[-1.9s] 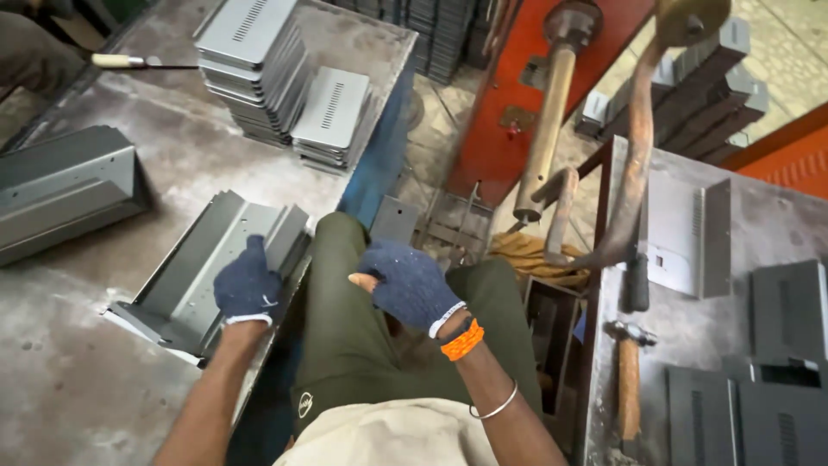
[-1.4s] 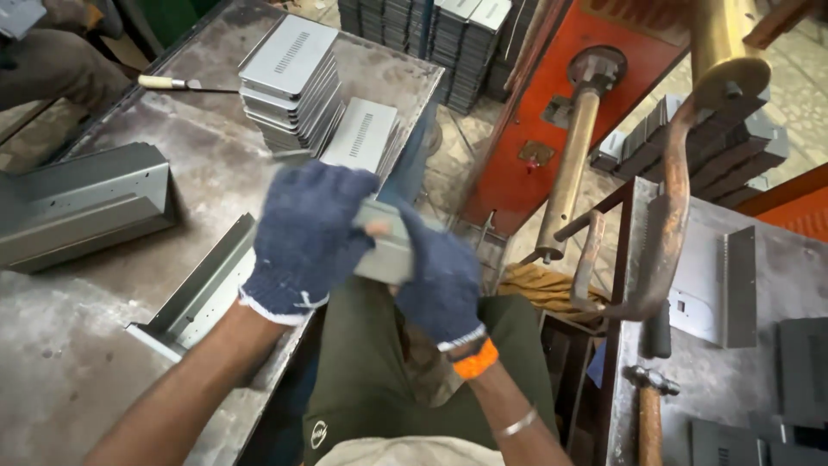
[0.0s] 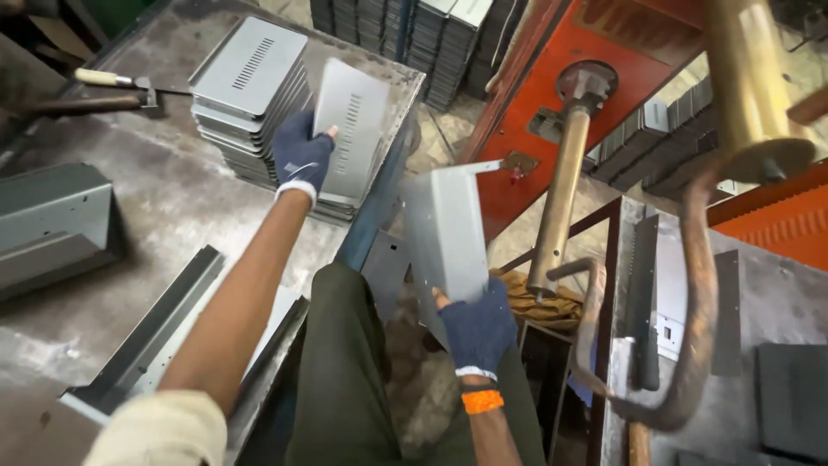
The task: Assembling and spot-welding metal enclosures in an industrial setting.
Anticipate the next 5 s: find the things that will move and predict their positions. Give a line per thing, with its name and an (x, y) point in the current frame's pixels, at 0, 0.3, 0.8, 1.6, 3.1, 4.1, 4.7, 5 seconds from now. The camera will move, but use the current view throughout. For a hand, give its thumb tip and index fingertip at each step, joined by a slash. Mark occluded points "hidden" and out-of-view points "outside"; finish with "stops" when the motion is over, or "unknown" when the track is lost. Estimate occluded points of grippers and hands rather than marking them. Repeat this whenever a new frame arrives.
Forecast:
bent grey metal enclosure body: (446, 246) (469, 226) outside (668, 404) (691, 318) (679, 357) (691, 328) (687, 325)
vented grey metal end panel: (348, 129) (333, 283) (436, 374) (507, 383) (569, 320) (570, 421) (622, 431) (607, 425)
left hand: (333, 137)/(323, 128) (369, 260)/(354, 243) (457, 378)/(445, 359) (482, 356)/(496, 388) (569, 402)/(545, 273) (540, 328)/(537, 286) (583, 355)/(611, 340) (588, 358)/(606, 343)
right hand: (437, 293)/(483, 284) (437, 296)/(509, 284) outside outside/(605, 444) (643, 366)/(645, 355) (670, 425)/(664, 404) (717, 395)/(694, 376) (705, 403)/(685, 383)

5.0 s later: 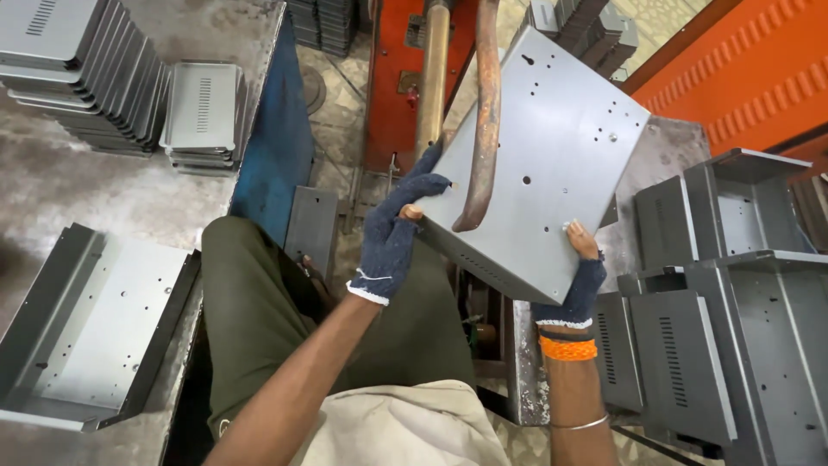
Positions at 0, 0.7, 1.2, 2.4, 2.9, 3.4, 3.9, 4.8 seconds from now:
bent grey metal enclosure body: (537, 162) (536, 146) (529, 145) (447, 116) (514, 160) (490, 233) (551, 205) (553, 198)
vented grey metal end panel: (481, 268) (489, 252) (515, 256) (399, 223) (453, 249) (425, 208) (431, 221) (428, 220)
left hand: (432, 200)/(451, 185) (449, 208)/(455, 175) (481, 247)/(459, 190) (354, 198)/(331, 153) (435, 226)/(392, 178) (450, 203)/(429, 151) (451, 241)/(435, 165) (444, 235)/(429, 165)
right hand: (578, 237)/(563, 227) (579, 199)/(573, 184) (590, 191)/(581, 184) (505, 187)/(495, 172) (546, 223)/(540, 212) (487, 169)/(500, 204) (508, 182)/(526, 192) (504, 166)/(522, 189)

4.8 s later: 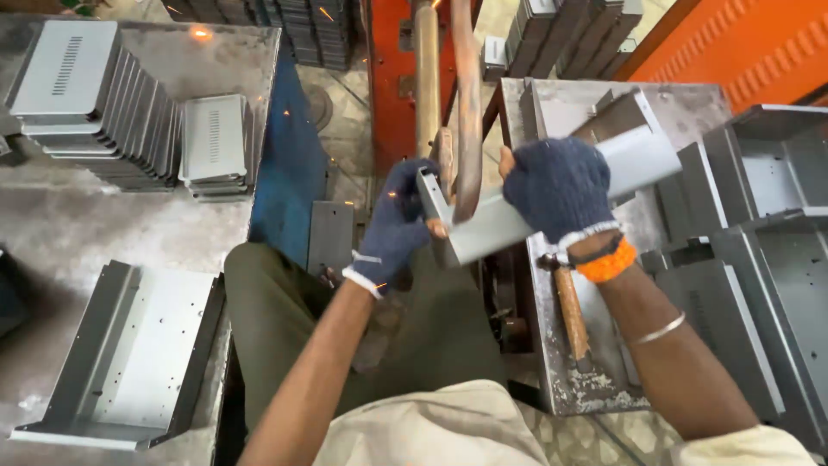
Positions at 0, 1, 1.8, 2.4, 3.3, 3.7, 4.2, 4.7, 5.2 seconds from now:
bent grey metal enclosure body: (556, 181) (538, 247) (481, 309) (462, 318) (455, 323) (453, 326) (463, 328) (420, 307) (346, 192)
vented grey metal end panel: (436, 217) (413, 270) (490, 288) (530, 262) (523, 257) (524, 252) (526, 254) (507, 274) (470, 252)
wooden-handled ball-peen hammer: (569, 308) (569, 308) hidden hidden (539, 433) (587, 461) (503, 442) (580, 317) (585, 329)
left hand: (452, 231)/(430, 165) (318, 224)/(377, 204) (393, 242)/(384, 288) (427, 260)/(421, 289) (423, 280)/(434, 299) (424, 281)/(437, 283) (430, 289)/(445, 295) (404, 266)/(405, 305) (419, 181)/(401, 200)
right hand: (504, 156)/(525, 176) (498, 212)/(524, 251) (548, 282)/(553, 267) (577, 291)/(573, 288) (520, 432)/(524, 392) (546, 450)/(587, 418) (489, 426)/(504, 397) (567, 318)/(584, 296) (473, 269)/(494, 205)

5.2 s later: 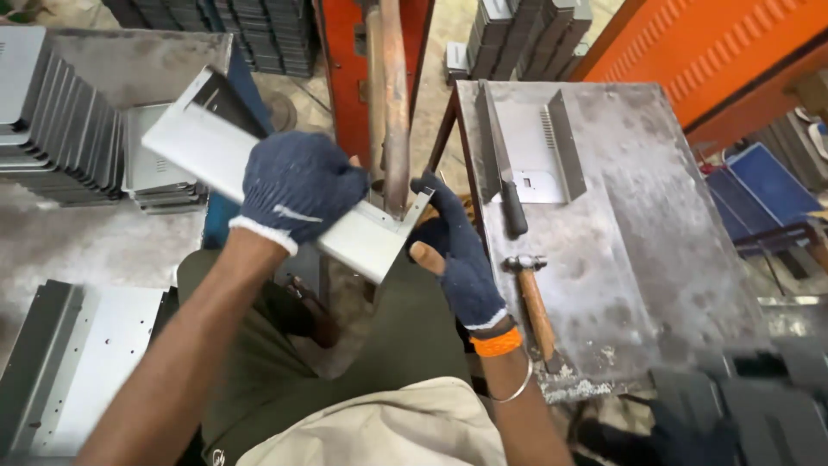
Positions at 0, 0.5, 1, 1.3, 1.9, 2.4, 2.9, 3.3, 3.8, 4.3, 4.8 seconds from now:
bent grey metal enclosure body: (278, 181) (272, 161) (270, 160) (276, 175) (280, 161) (278, 214) (299, 310) (310, 318) (347, 322) (571, 388) (684, 327)
vented grey metal end panel: (408, 233) (403, 199) (400, 203) (398, 225) (405, 200) (408, 237) (415, 285) (429, 292) (477, 299) (720, 461) (763, 314)
wooden-handled ball-peen hammer: (533, 304) (533, 304) (533, 304) (533, 304) (533, 304) (533, 304) (522, 346) (487, 376) (506, 301) (516, 296) (516, 296)
left hand: (352, 167)/(337, 188) (355, 164)/(340, 164) (360, 167)/(348, 160) (364, 179)/(349, 174) (370, 159)/(356, 152) (362, 204)/(341, 201) (347, 252)/(337, 273) (348, 254)/(344, 287) (381, 265)/(372, 303) (641, 425)/(615, 413) (556, 378)/(569, 364)
right hand: (409, 248)/(427, 185) (395, 236)/(418, 172) (403, 226)/(424, 174) (406, 243)/(424, 189) (413, 201)/(412, 168) (477, 218)/(498, 204) (524, 319)/(519, 320) (486, 358)/(480, 351) (504, 303)/(508, 278) (738, 347)/(700, 382) (598, 306)/(611, 299)

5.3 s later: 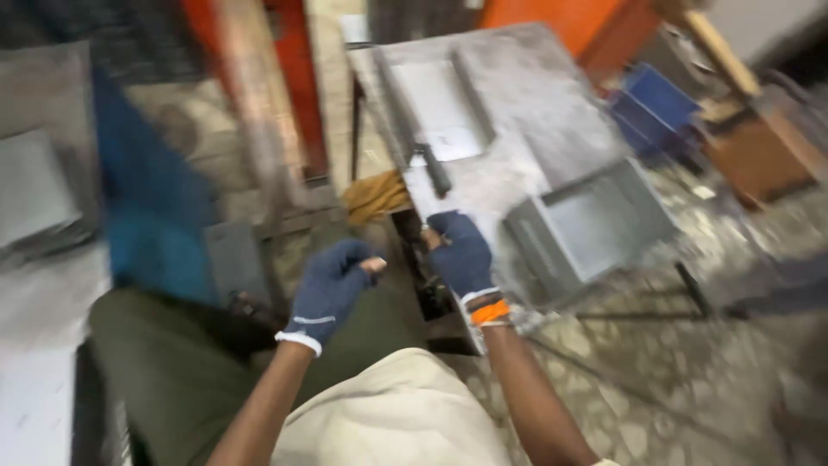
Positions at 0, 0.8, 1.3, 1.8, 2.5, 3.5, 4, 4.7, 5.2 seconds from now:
bent grey metal enclosure body: (32, 408) outside (92, 173) (158, 201) outside (343, 163) (338, 171) (310, 124) (309, 96)
vented grey metal end panel: (32, 188) (32, 188) (32, 188) (41, 115) (39, 323) (272, 240) (271, 228) (247, 182) (246, 159)
left hand: (374, 267)/(373, 267) (50, 383)/(25, 381) outside (65, 161)/(59, 167) (64, 316)/(96, 286) (245, 234)/(297, 242) (246, 217)/(289, 220) (325, 262)/(236, 173) (316, 232)/(228, 158)
right hand: (428, 242)/(431, 224) (58, 372)/outside (186, 232)/(218, 188) (221, 251)/(246, 216) (256, 188)/(274, 119) (366, 246)/(360, 234) (372, 244)/(365, 232) (358, 194)/(350, 178) (350, 158)/(357, 153)

